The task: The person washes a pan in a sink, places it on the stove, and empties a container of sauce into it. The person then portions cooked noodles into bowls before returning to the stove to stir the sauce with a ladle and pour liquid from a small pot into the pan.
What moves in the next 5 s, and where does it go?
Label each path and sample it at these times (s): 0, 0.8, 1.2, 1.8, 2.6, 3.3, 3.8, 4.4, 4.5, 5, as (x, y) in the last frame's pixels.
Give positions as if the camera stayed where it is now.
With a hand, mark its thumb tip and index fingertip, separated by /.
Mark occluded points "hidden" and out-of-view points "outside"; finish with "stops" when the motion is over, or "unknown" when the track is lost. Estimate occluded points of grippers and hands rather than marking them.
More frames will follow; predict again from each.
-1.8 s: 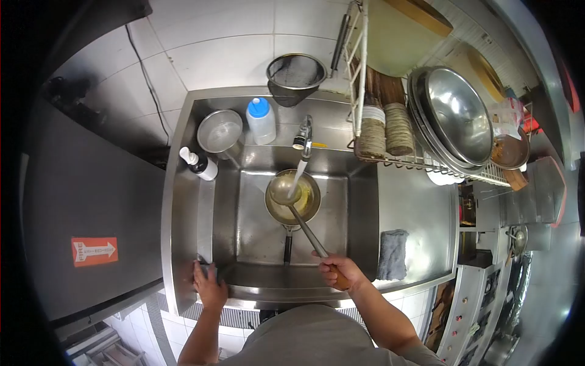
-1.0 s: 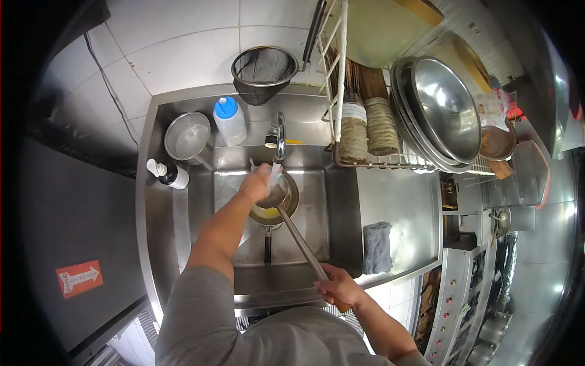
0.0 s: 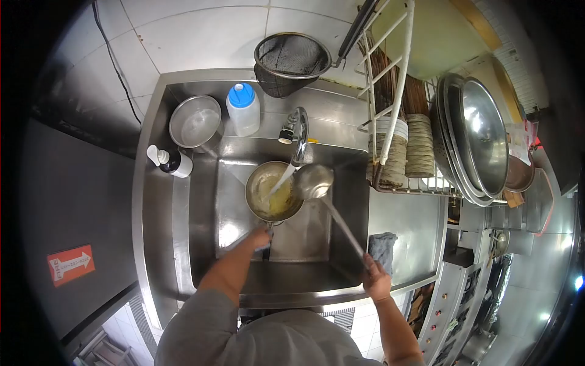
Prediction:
metal ladle with wooden grip: (336, 218) (383, 194) (383, 194) (383, 194) (383, 194) (383, 194) (383, 194) (383, 194) (383, 194) (373, 236)
frying pan with black handle: (275, 194) (279, 193) (283, 196) (269, 206) (265, 213) (270, 213) (322, 226) (379, 281) (396, 302) outside
blue sponge: (264, 242) (291, 258) (265, 219) hidden hidden (187, 283) hidden hidden hidden hidden
left hand: (269, 238)/(271, 231) (301, 257)/(307, 244) (270, 211)/(266, 203) (296, 201)/(296, 194) (291, 202)/(294, 198) (190, 286)/(184, 276) (282, 173)/(282, 143) (380, 221)/(375, 205) (389, 223)/(374, 208) (368, 244)/(362, 237)
right hand: (368, 270)/(368, 253) (317, 231)/(322, 226) (298, 256)/(303, 256) (297, 285)/(301, 281) (292, 287)/(295, 284) (303, 295)/(304, 290) (339, 302)/(345, 296) (356, 358)/(356, 354) outside outside

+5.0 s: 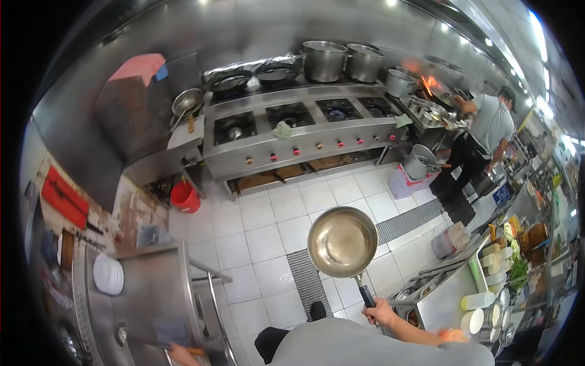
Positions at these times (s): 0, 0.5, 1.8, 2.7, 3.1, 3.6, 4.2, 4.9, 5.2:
metal ladle with wooden grip: (157, 345) (258, 244) (297, 110) hidden hidden hidden hidden hidden hidden
frying pan with black handle: (343, 242) (383, 149) (348, 63) (336, 106) (346, 104) hidden hidden (412, 142) (412, 142)
round plastic sauce container: (453, 338) (453, 338) (453, 338) (453, 338) (453, 338) (445, 345) (449, 330) (447, 317) (445, 318)
clear plastic bag: hidden hidden hidden (449, 347) (449, 347) (450, 346) (450, 331) (447, 317) (445, 318)
left hand: (170, 340)/(169, 343) (267, 272)/(264, 273) (302, 128)/(299, 131) (333, 156)/(337, 158) (340, 150)/(341, 158) (369, 184)/(365, 185) (406, 220)/(407, 219) (450, 316)/(460, 318) (451, 318)/(454, 318)
right hand: (363, 310)/(366, 310) (379, 250)/(380, 253) (357, 126)/(357, 127) (398, 196)/(401, 205) (423, 272)/(420, 281) (454, 348)/(452, 355) (447, 328)/(448, 328) (452, 324)/(459, 322) (451, 323)/(455, 322)

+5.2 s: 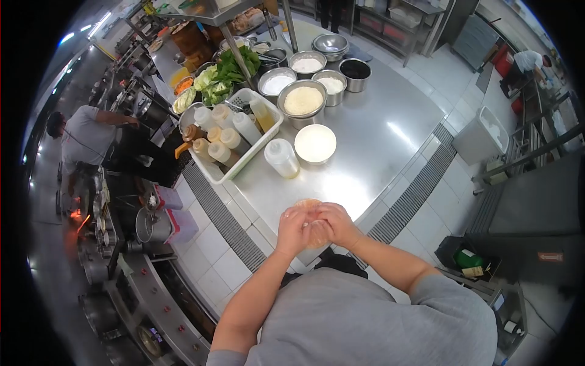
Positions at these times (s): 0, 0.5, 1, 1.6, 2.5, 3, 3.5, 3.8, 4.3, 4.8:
round plastic sauce container: (314, 226) (307, 231) (302, 231) (305, 230) (302, 224) (295, 219) (295, 221) (302, 221) (308, 221) (307, 220)
clear round plastic lid: hidden hidden (302, 228) (305, 227) (302, 221) (295, 218) (293, 220) (300, 219) (307, 220) (306, 218)
clear plastic bag: (314, 222) (307, 226) (302, 229) (305, 230) (304, 222) (294, 219) (289, 217) (293, 214) (285, 215) (287, 201)
left hand: (311, 220)/(310, 216) (308, 219)/(306, 216) (307, 224)/(302, 224) (309, 233)/(306, 226) (302, 247)/(303, 241) (289, 235)/(270, 219) (271, 229)/(271, 224) (271, 219)/(273, 221) (264, 206)/(264, 205) (299, 197)/(291, 194)
right hand: (320, 220)/(318, 215) (313, 219)/(312, 214) (313, 223)/(312, 221) (316, 228)/(323, 221) (337, 214)/(320, 198) (316, 214)/(318, 205) (307, 216)/(310, 214) (317, 215)/(310, 205) (325, 218)/(319, 204) (310, 197)/(306, 195)

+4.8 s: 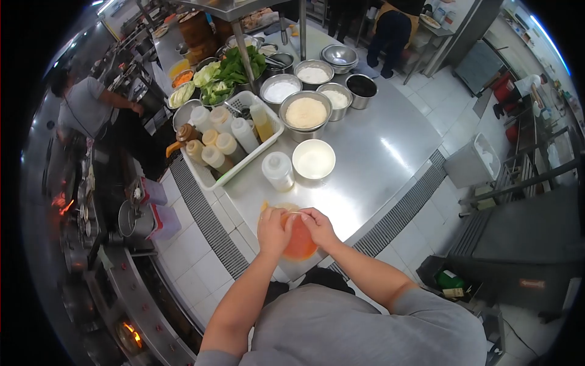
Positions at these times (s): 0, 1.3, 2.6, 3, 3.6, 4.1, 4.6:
round plastic sauce container: (298, 237) (290, 237) (289, 234) (289, 233) (290, 232) (293, 233) (311, 237)
clear round plastic lid: (298, 235) (290, 237) (288, 233) (285, 243) (236, 243) (254, 221) (263, 206)
clear plastic bag: (279, 216) (279, 216) (279, 216) (279, 216) (279, 216) (278, 218) (295, 217)
left hand: (293, 214)/(285, 210) (271, 245)/(264, 235) (269, 248)/(263, 242) (259, 256)/(252, 252) (236, 254)/(229, 250) (267, 233)/(266, 225) (284, 230)/(284, 225)
right hand: (303, 214)/(299, 211) (310, 220)/(309, 217) (310, 239)/(315, 231) (315, 236)/(317, 231) (311, 232)/(314, 237) (313, 230)/(316, 235) (334, 231)/(338, 237)

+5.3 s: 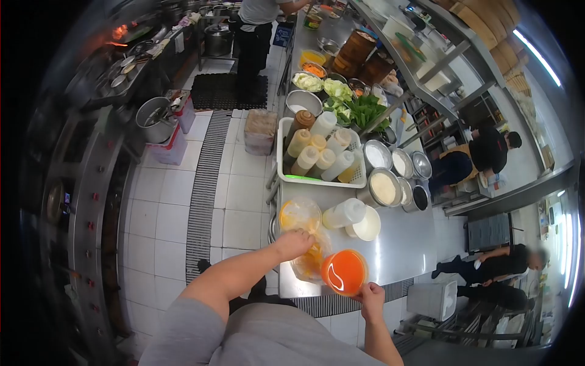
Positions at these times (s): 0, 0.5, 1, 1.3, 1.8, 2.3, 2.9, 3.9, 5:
round plastic sauce container: (345, 273) (296, 245) (138, 191) (82, 179) (60, 188) (60, 193) (51, 190) (43, 229) outside
clear round plastic lid: (300, 216) (178, 199) (62, 264) (64, 322) outside outside outside outside outside
clear plastic bag: (309, 257) (218, 230) (90, 260) (77, 303) outside outside outside outside outside
left hand: (303, 244)/(307, 238) (192, 225)/(194, 211) (76, 271)/(69, 261) (74, 319)/(65, 313) outside outside outside outside outside
right hand: (363, 281)/(360, 288) (317, 253)/(315, 260) (145, 187)/(149, 195) (82, 170)/(85, 174) (59, 177)/(61, 178) (54, 181)/(57, 178) (47, 182)/(47, 179) (45, 235)/(48, 236) outside

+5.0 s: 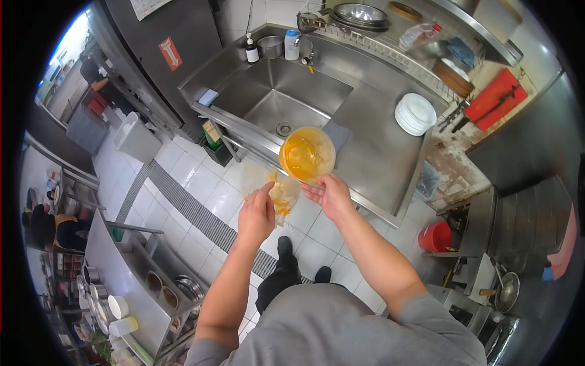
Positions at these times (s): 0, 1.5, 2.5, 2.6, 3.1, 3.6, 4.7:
round plastic sauce container: (307, 155) (272, 110) (455, 228) (458, 209) (461, 162) (428, 179) (306, 104)
clear round plastic lid: (260, 184) (246, 136) (226, 124) (236, 118) (268, 113) (302, 89) (304, 70)
clear plastic bag: (282, 195) (264, 140) (430, 241) (436, 219) hidden hidden hidden
left hand: (268, 202)/(271, 183) (253, 138)/(240, 121) (218, 114)/(216, 123) (228, 108)/(225, 117) (258, 103)/(257, 107) (300, 77)/(297, 80) (292, 70)/(292, 72)
right hand: (321, 175)/(322, 177) (279, 129)/(279, 131) (455, 237)/(450, 238) (459, 218)/(453, 218) (457, 170)/(455, 167) (429, 190)/(428, 184) (314, 105)/(313, 111)

